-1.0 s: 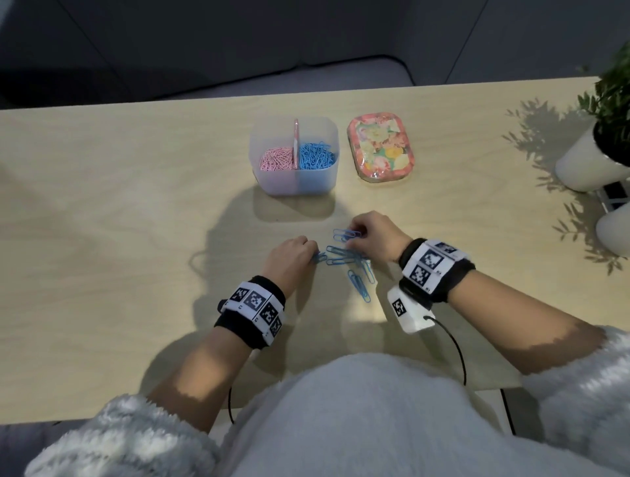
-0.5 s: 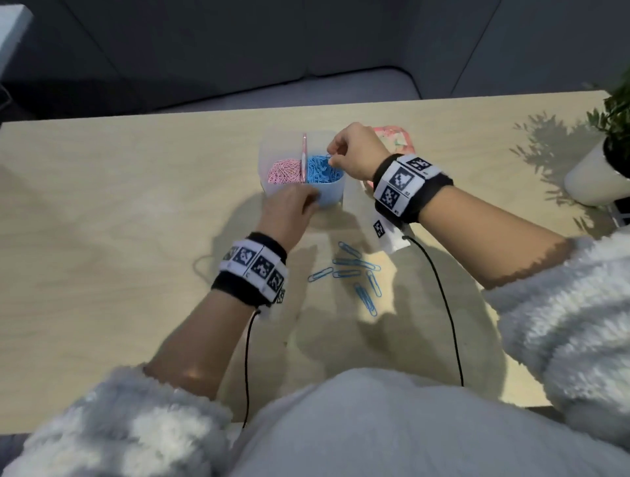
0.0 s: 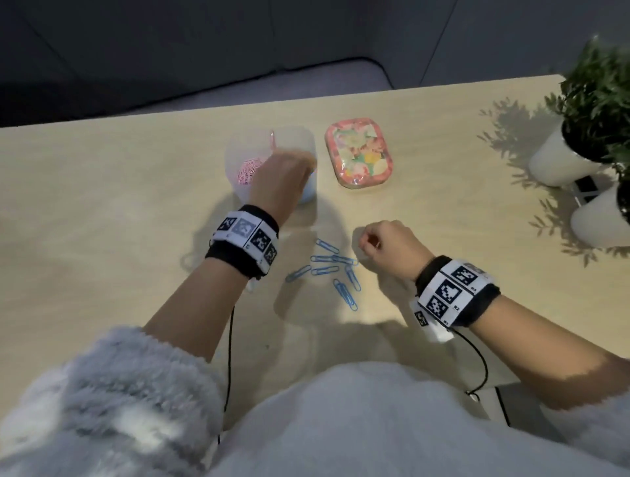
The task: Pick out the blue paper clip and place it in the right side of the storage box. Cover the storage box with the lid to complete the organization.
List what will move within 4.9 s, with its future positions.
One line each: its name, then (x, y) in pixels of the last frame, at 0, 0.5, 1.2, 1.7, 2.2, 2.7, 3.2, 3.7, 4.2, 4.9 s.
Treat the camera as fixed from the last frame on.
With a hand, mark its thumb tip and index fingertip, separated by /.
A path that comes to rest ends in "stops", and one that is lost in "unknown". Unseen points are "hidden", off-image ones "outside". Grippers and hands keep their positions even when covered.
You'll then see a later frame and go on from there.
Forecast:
floral pink lid: (358, 152) (358, 152) (358, 152) (358, 152) (358, 152) (358, 152) (355, 149) (354, 135) (267, 143) (264, 146)
bunch of blue paper clips: (319, 263) (328, 257) (300, 234) (300, 266) (296, 263) hidden hidden hidden hidden hidden
bunch of blue paper clips: (346, 291) (344, 284) (347, 285) (365, 242) (342, 192) hidden hidden hidden hidden hidden
left hand: (302, 175)/(303, 183) (327, 260)/(327, 251) (299, 234)/(303, 227) (304, 265)/(289, 260) (300, 265)/(290, 270) (287, 156)/(286, 157) (272, 142)/(281, 132) (235, 167)/(238, 155) (231, 132)/(252, 144) (237, 149)/(235, 141)
right hand: (366, 246)/(363, 253) (350, 291)/(350, 285) (358, 279)/(353, 284) (341, 253)/(360, 256) (328, 201)/(333, 211) (295, 132)/(293, 132) (357, 167)/(393, 162) (388, 135)/(396, 121) (309, 116)/(310, 124) (311, 112)/(305, 136)

